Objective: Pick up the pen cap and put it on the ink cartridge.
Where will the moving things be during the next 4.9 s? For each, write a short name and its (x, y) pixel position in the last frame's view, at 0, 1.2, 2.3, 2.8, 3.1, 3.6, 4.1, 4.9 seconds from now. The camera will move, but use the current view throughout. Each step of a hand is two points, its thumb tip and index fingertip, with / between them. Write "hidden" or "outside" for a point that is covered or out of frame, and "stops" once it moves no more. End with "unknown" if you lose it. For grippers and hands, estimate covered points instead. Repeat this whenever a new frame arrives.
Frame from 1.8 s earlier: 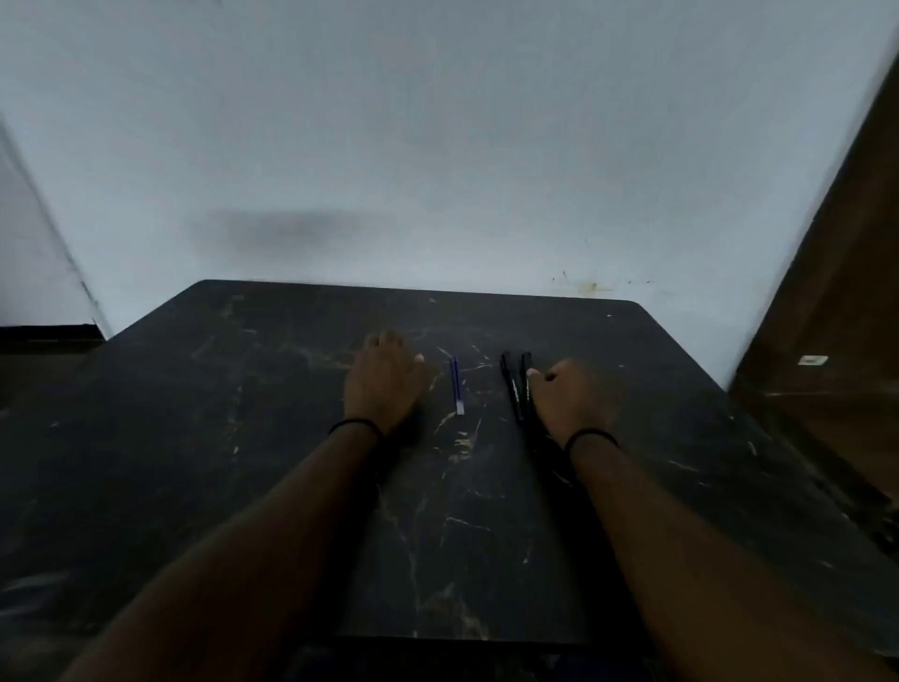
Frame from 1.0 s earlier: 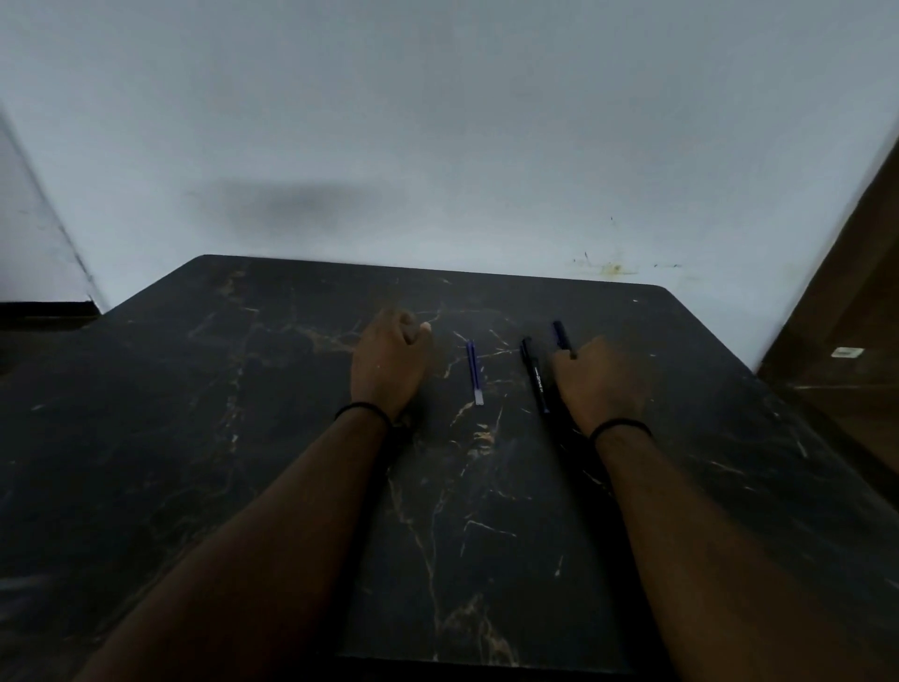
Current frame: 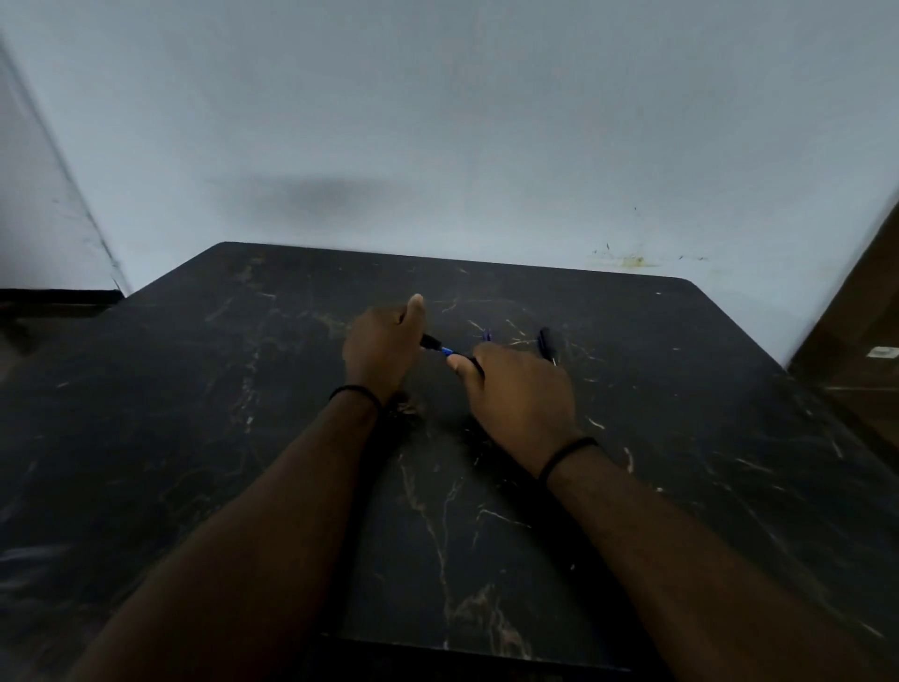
black pen barrel: (476, 366) (496, 366) (488, 341) (492, 350) stops
dark blue pen cap: (427, 340) (377, 358) stops
black pen grip section with blue tip: (452, 354) (481, 314) (471, 312) (469, 321) (471, 325) (473, 325) stops
left hand: (415, 296)/(410, 344) (475, 316)/(499, 311) (472, 305)/(477, 313) (467, 310)/(482, 318) stops
right hand: (455, 348)/(483, 375) (492, 336)/(470, 366) (493, 333)/(479, 347) (501, 336)/(486, 360) (486, 350)/(495, 345) (489, 351)/(495, 344) (488, 352)/(492, 351) (504, 336)/(489, 363)

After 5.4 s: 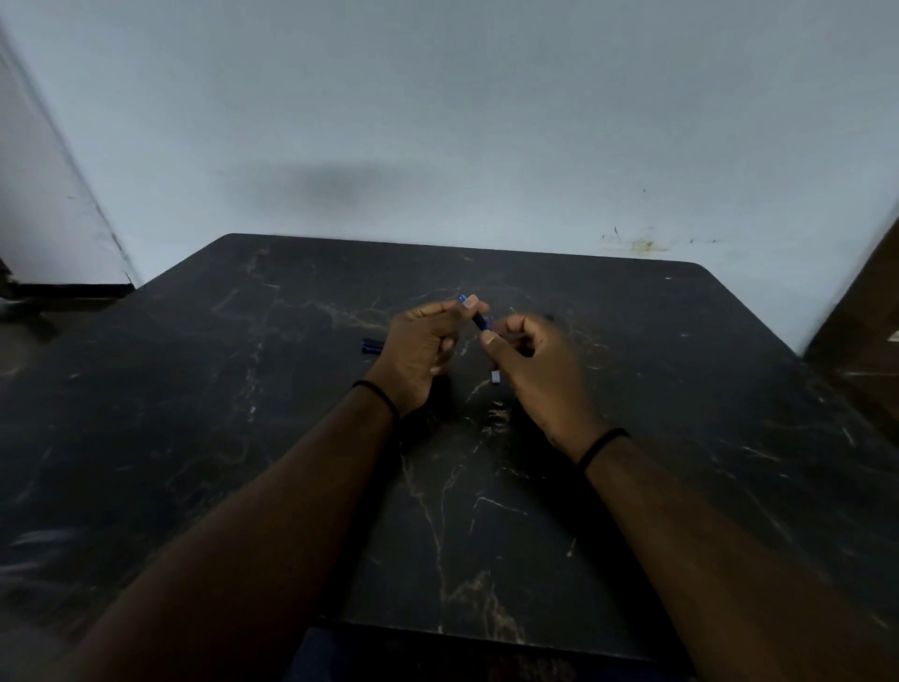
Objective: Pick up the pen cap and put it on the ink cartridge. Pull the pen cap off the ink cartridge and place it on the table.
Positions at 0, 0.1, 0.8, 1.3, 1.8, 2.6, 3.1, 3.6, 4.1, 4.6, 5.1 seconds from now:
black pen barrel: (493, 336) (494, 334) (504, 339) (508, 341) (509, 341) (533, 345) (519, 326) (455, 296) stops
black pen grip section with blue tip: (472, 309) (473, 309) (423, 293) (406, 336) (402, 342) (402, 342) (402, 342) hidden hidden hidden hidden
blue ink cartridge: hidden hidden (478, 322) (483, 324) (482, 322) (566, 268) (581, 259) (532, 325) (512, 345) (521, 328) hidden
left hand: (468, 303)/(484, 311) (469, 303)/(484, 311) (412, 270)/(423, 295) (398, 295)/(385, 322) (385, 312)/(375, 316) (523, 335)/(530, 323) (520, 351)/(519, 338) (464, 308)/(464, 302) stops
right hand: (488, 331)/(488, 337) (493, 326)/(487, 349) (494, 334)/(500, 355) (496, 334)/(501, 354) (493, 334)/(499, 354) (556, 285)/(554, 286) (579, 263)/(577, 263) (547, 334)/(523, 317) (529, 348)/(510, 341) (512, 344)/(492, 334) (507, 351)/(489, 337)

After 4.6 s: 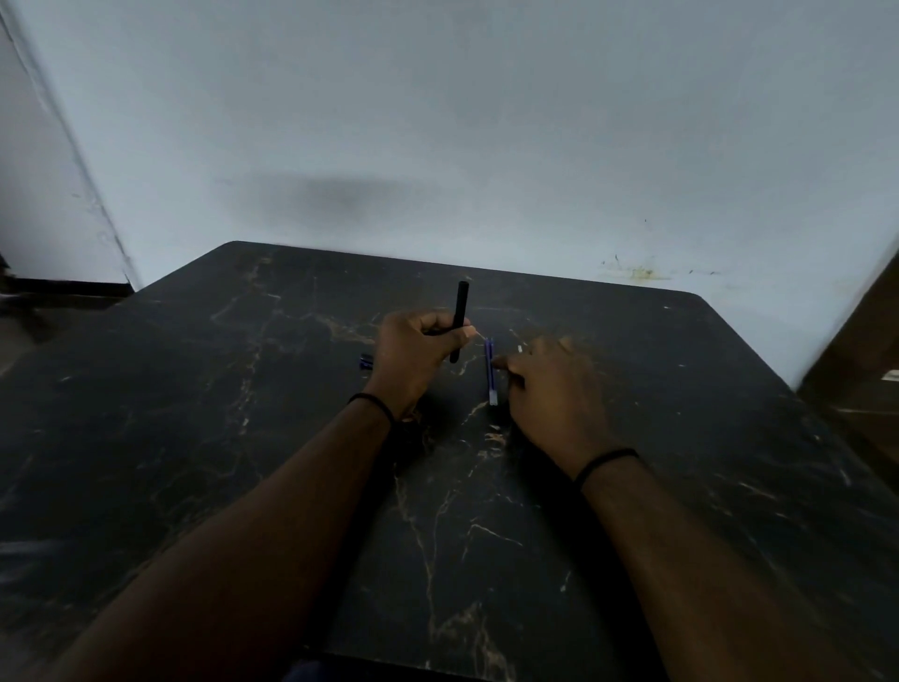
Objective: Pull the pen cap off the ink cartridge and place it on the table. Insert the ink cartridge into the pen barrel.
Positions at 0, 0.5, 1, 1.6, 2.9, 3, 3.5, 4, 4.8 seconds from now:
black pen barrel: (459, 319) (459, 319) (458, 318) (457, 316) (460, 320) (466, 327) (477, 337) (458, 306) (386, 282)
blue ink cartridge: (489, 371) (489, 371) (473, 373) (464, 362) (538, 319) (553, 315) (547, 317) (465, 269) (380, 251)
left hand: (470, 331)/(468, 323) (469, 330)/(468, 322) (468, 328)/(469, 321) (466, 328)/(465, 324) (466, 336)/(464, 323) (470, 341)/(468, 330) (479, 347)/(483, 333) (465, 324)/(462, 310) (400, 293)/(393, 283)
right hand: (511, 368)/(492, 356) (506, 374)/(489, 359) (499, 375)/(472, 357) (456, 377)/(463, 392) (518, 340)/(520, 337) (533, 328)/(534, 325) (531, 327)/(532, 327) (523, 322)/(524, 314) (421, 375)/(415, 351)

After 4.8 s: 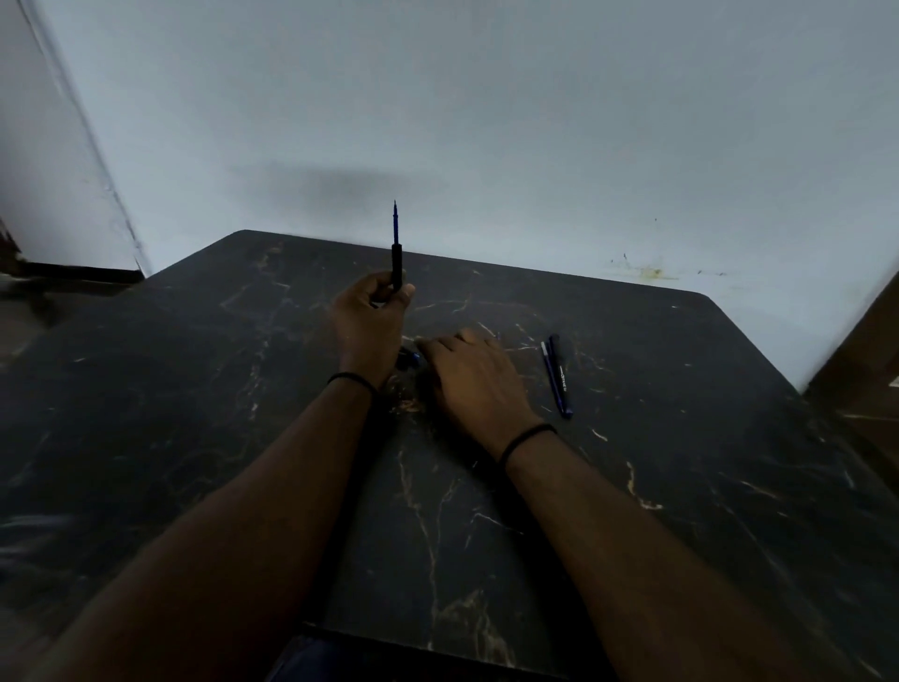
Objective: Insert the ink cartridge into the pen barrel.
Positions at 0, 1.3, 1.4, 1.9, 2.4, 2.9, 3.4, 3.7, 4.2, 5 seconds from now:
black pen barrel: (396, 273) (442, 293) (447, 300) (455, 310) (458, 310) (466, 318) (469, 325) (467, 321) (471, 326) (483, 332)
black pen grip section with blue tip: (407, 356) (500, 318) (525, 304) (563, 286) (548, 294) (540, 309) (523, 325) (523, 317) (527, 306) (537, 307)
blue ink cartridge: (396, 239) (466, 266) (476, 277) (495, 300) (497, 303) (502, 312) hidden hidden hidden hidden
left hand: (409, 284)/(403, 274) (443, 304)/(442, 298) (447, 310)/(445, 303) (451, 317)/(454, 302) (452, 315)/(456, 298) (452, 318)/(459, 306) (457, 328)/(472, 315) (456, 324)/(466, 312) (474, 335)/(476, 330) (486, 341)/(491, 333)
right hand: (428, 367)/(423, 342) (496, 328)/(505, 321) (518, 315)/(529, 283) (551, 291)/(555, 280) (534, 298)/(538, 288) (520, 310)/(523, 302) (503, 314)/(507, 326) (510, 319)/(514, 302) (521, 309)/(516, 289) (532, 298)/(522, 286)

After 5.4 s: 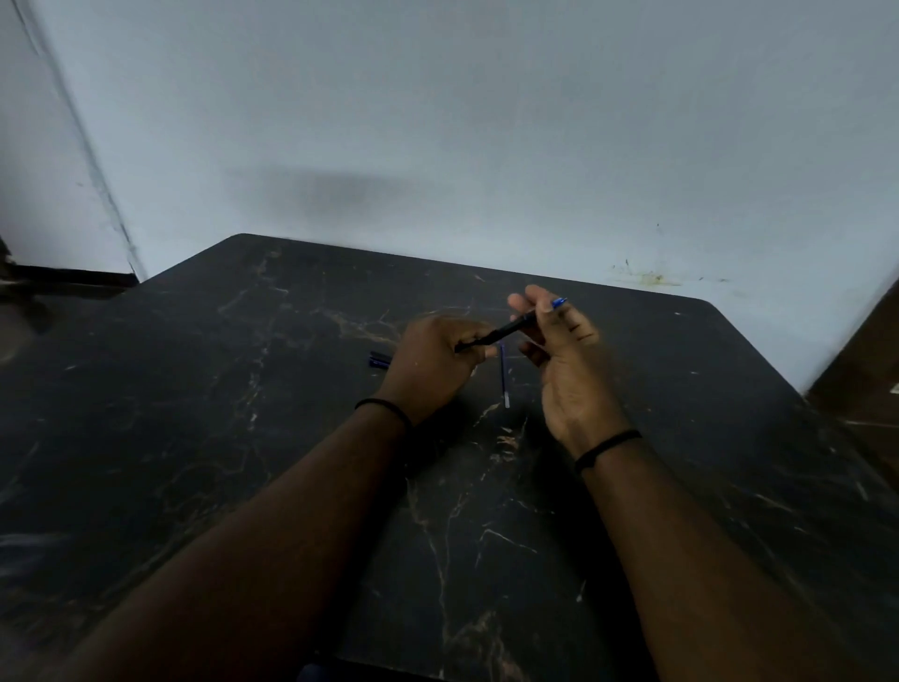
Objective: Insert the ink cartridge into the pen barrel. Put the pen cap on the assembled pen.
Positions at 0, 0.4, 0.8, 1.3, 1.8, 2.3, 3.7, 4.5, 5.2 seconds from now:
black pen barrel: (487, 337) (489, 340) (490, 340) (490, 341) (497, 343) (513, 329) (501, 344) (494, 358) (499, 354)
dark blue pen cap: (381, 360) (381, 360) (381, 360) (381, 360) (381, 360) (381, 360) (436, 318) (426, 307) (438, 311)
black pen grip section with blue tip: (542, 312) (545, 313) (544, 311) (541, 314) (546, 315) (552, 291) (474, 326) (458, 343) (465, 334)
left hand: (492, 347)/(493, 343) (493, 351)/(496, 345) (493, 349)/(500, 336) (492, 351)/(500, 339) (494, 353)/(496, 355) (510, 337)/(505, 338) (430, 329)/(439, 316) (425, 310)/(424, 296) (437, 317)/(440, 301)
right hand: (538, 303)/(528, 296) (545, 302)/(536, 293) (544, 302)/(539, 293) (539, 309)/(531, 295) (540, 309)/(530, 307) (527, 307)/(518, 304) (491, 341)/(492, 339) (474, 351)/(473, 353) (484, 348)/(483, 344)

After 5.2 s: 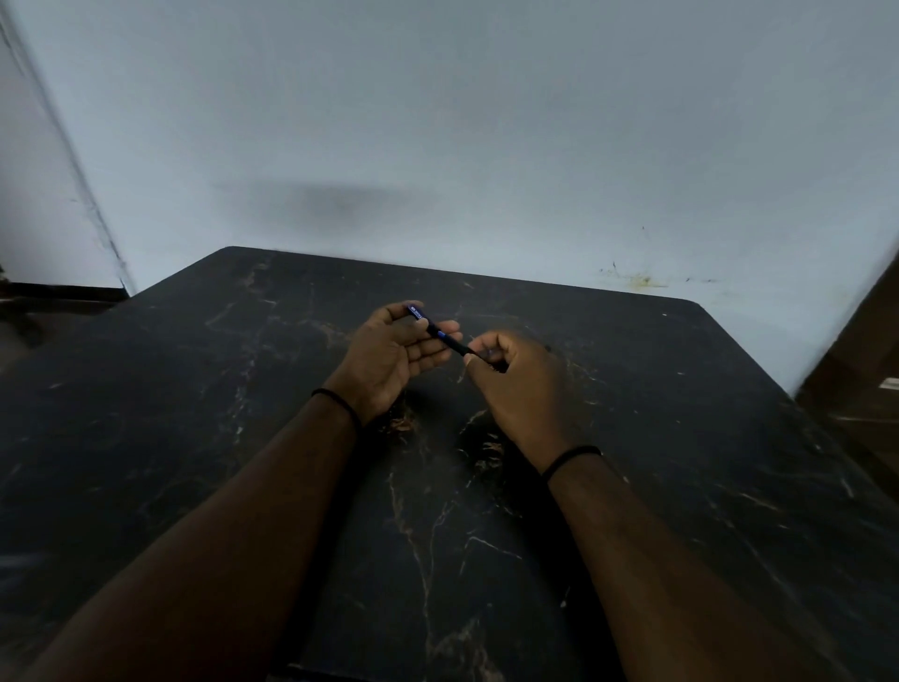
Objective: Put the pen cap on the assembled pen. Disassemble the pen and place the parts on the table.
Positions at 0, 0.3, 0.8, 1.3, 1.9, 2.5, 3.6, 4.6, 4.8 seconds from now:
black pen barrel: (485, 360) (483, 361) (466, 354) (470, 357) (419, 381) (433, 385) (421, 416) stops
dark blue pen cap: (423, 319) (433, 331) (425, 328) (435, 335) (425, 332) (437, 354) hidden hidden hidden
black capped pen: hidden hidden hidden (554, 388) (554, 388) (554, 388) (551, 385) (503, 324) (469, 353)
left hand: (423, 325)/(426, 309) (426, 319)/(437, 316) (418, 319)/(429, 309) (425, 326)/(440, 318) (416, 324)/(424, 328) (432, 341)/(435, 342) (441, 325)/(438, 330) (474, 314)/(478, 317) (462, 310)/(467, 329)
right hand: (470, 355)/(469, 351) (465, 364)/(469, 349) (467, 350)/(458, 352) (463, 352)/(458, 364) (427, 376)/(431, 374) (419, 394)/(435, 378) (554, 369)/(562, 398) (506, 335)/(508, 340) (480, 334)/(480, 360)

